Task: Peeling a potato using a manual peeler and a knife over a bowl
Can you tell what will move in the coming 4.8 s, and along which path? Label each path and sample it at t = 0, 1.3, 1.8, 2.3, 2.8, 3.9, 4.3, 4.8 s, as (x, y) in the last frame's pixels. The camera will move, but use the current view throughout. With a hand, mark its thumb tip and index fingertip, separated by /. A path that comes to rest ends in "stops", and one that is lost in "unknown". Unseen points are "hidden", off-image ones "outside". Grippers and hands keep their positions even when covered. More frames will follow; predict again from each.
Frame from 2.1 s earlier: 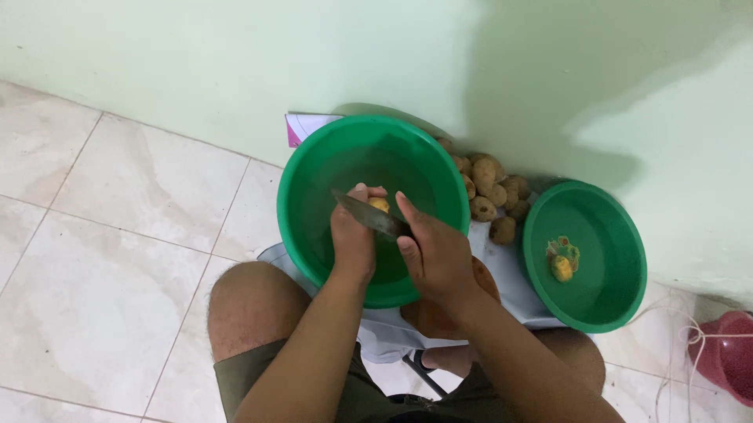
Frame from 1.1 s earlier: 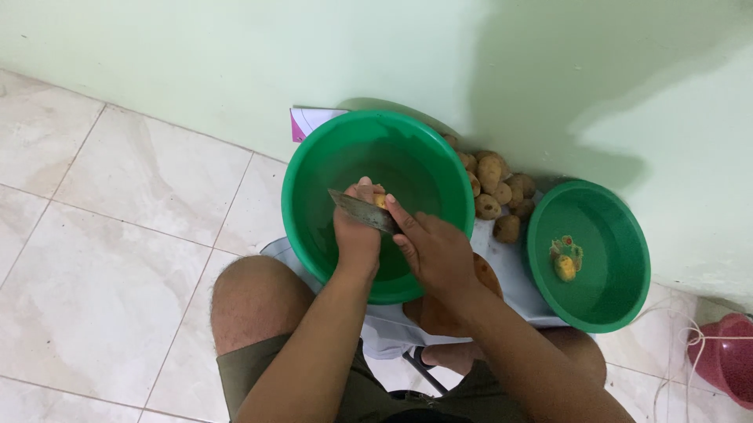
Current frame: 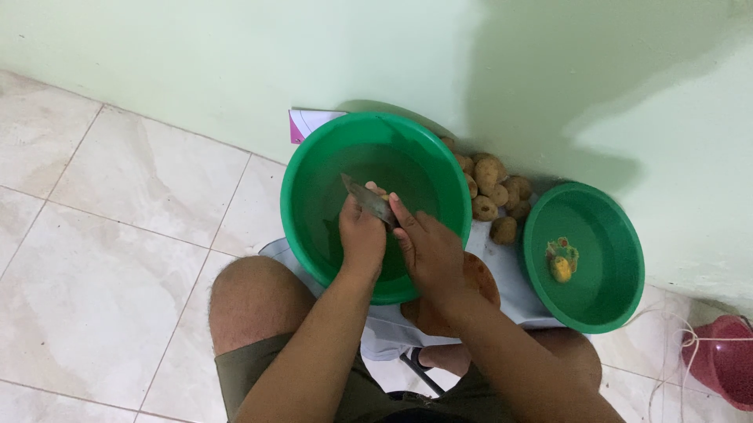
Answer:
yellow potato: (382, 197) (380, 199) (392, 199) (392, 211) (394, 216) (458, 258) (489, 276) (431, 239)
kitchen knife: (376, 206) (441, 193) (485, 252) (518, 275) stops
blue peeler: hidden (469, 299) (469, 299) (469, 299) (479, 285) (534, 287) (562, 322) (473, 267)
left hand: (366, 187)/(385, 196) (371, 188)/(379, 180) (412, 213)/(392, 176) (373, 203)/(397, 190) (380, 210)/(393, 194) (451, 243)/(461, 230) (474, 254)/(496, 246) (421, 226)/(435, 225)
right hand: (398, 230)/(391, 195) (455, 226)/(446, 194) (483, 285)/(489, 261) (454, 292)/(470, 284) (473, 290)/(478, 290) (517, 258)/(502, 252) (523, 305)/(514, 289) (459, 257)/(459, 248)

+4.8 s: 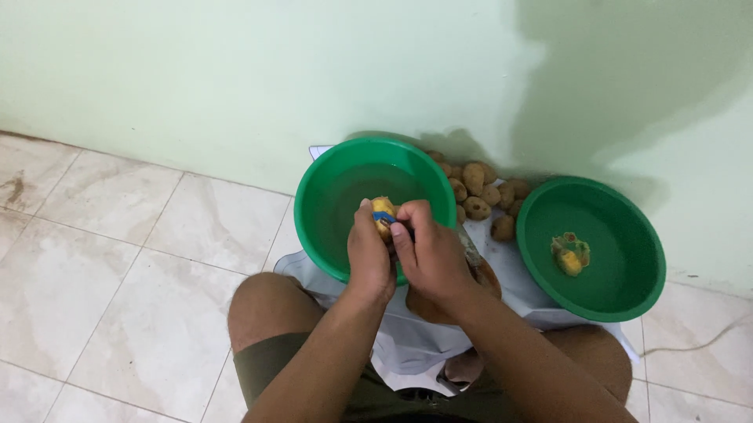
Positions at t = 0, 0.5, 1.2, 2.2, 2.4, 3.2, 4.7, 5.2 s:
yellow potato: (382, 216) (380, 208) (372, 193) (372, 195) (370, 187) (373, 189) (380, 193) (379, 186)
blue peeler: (389, 220) (383, 207) (367, 199) (377, 182) (367, 183) (378, 181) (377, 185) (373, 185)
left hand: (368, 203)/(388, 206) (362, 191)/(388, 195) (352, 180)/(379, 183) (353, 177)/(378, 177) (342, 174)/(381, 171) (356, 168)/(381, 181) (364, 175)/(390, 179) (364, 175)/(389, 175)
right hand: (396, 224)/(399, 218) (389, 215)/(395, 213) (377, 206)/(384, 204) (391, 189)/(390, 196) (380, 190)/(381, 196) (399, 187)/(392, 197) (390, 192)/(392, 199) (383, 195)/(392, 198)

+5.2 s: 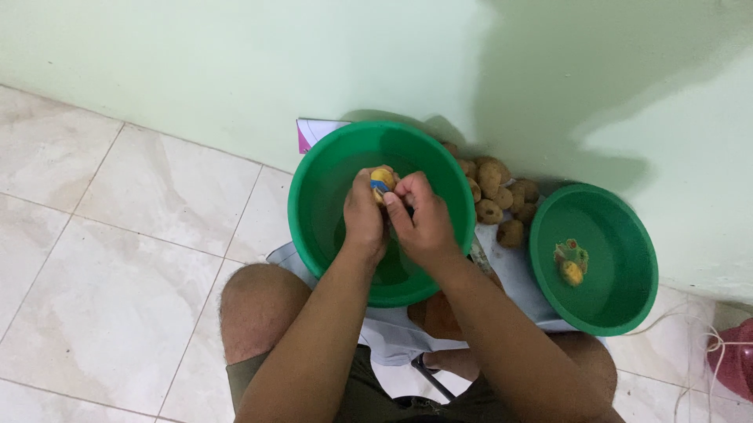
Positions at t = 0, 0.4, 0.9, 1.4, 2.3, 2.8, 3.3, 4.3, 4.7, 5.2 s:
yellow potato: (381, 183) (383, 186) (383, 190) (387, 191) (386, 196) (387, 189) (390, 194) (390, 196) (391, 195) (384, 195)
blue peeler: (384, 188) (385, 189) (391, 178) (400, 185) (394, 185) (391, 194) (405, 181) (407, 182) (397, 199) (397, 184)
left hand: (366, 171)/(392, 171) (369, 172)/(398, 171) (367, 170)/(395, 174) (366, 163)/(402, 172) (372, 174)/(403, 181) (365, 175)/(398, 180) (369, 179)/(395, 187) (366, 176)/(395, 186) (364, 172)/(403, 178) (358, 172)/(389, 179)
right hand: (388, 194)/(396, 199) (391, 195)/(396, 200) (397, 184)/(398, 190) (404, 193)/(401, 186) (398, 190)/(402, 187) (399, 198)/(400, 201) (412, 187)/(416, 189) (419, 183)/(419, 194) (403, 203)/(410, 208) (409, 188)/(410, 196)

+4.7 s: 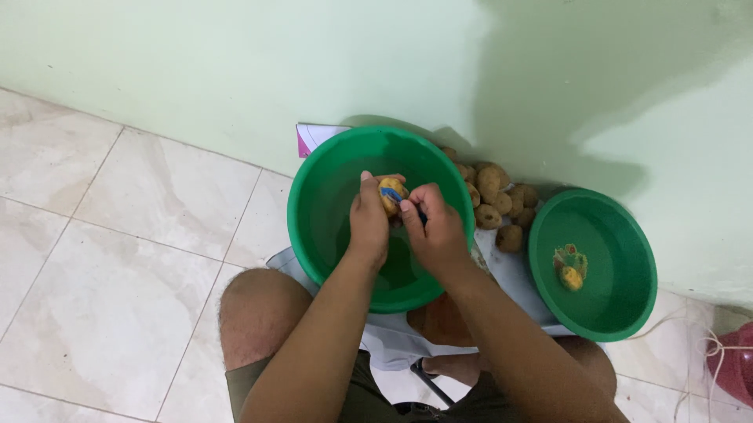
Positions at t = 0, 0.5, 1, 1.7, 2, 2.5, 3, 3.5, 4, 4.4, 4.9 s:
yellow potato: (391, 195) (384, 194) (388, 192) (361, 184) (363, 186) (386, 197) stops
blue peeler: (398, 199) (397, 184) (413, 180) (394, 210) (398, 203) (416, 184) (414, 189) (417, 190) (419, 182) (419, 187) (417, 188)
left hand: (364, 172)/(402, 178) (358, 172)/(389, 179) (372, 180)/(392, 174) (338, 165)/(361, 164) (343, 162)/(367, 172) (409, 188)/(414, 183) (405, 189)/(408, 198) (408, 193)/(412, 202) (407, 191)/(403, 193) (408, 192)/(402, 200) (405, 193)/(403, 200)
right hand: (404, 203)/(410, 207) (409, 188)/(411, 196) (428, 187)/(425, 186) (404, 212)/(403, 211) (409, 206)/(410, 200) (428, 204)/(425, 195) (420, 202)/(421, 197) (422, 207)/(425, 200) (433, 198)/(429, 196) stops

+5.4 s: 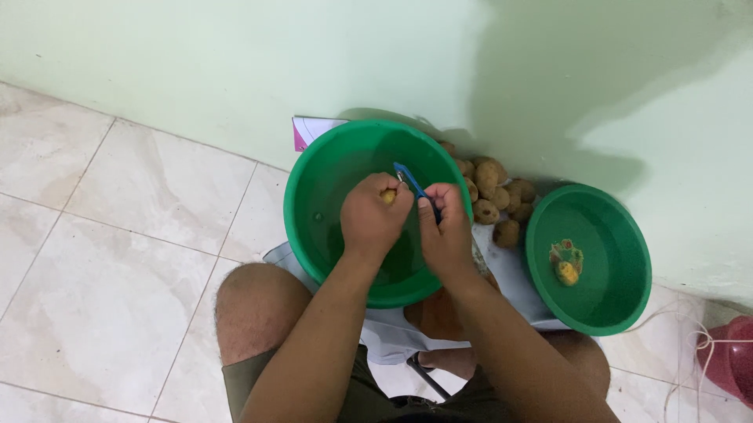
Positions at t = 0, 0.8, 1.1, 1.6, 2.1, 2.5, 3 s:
yellow potato: (387, 196) (377, 191) (374, 190) (372, 191) (375, 191) (375, 192) (381, 195)
left hand: (403, 188)/(398, 194) (393, 181)/(395, 193) (390, 180)/(396, 191) (391, 181)/(396, 192) (396, 181)/(403, 193) (389, 179)/(394, 192) (397, 182)/(399, 195)
right hand: (424, 198)/(424, 196) (413, 199)/(410, 200) (415, 197)/(411, 197) (418, 196)/(415, 197) (412, 205)/(411, 203) (415, 201)/(407, 196) (413, 197)/(401, 197)

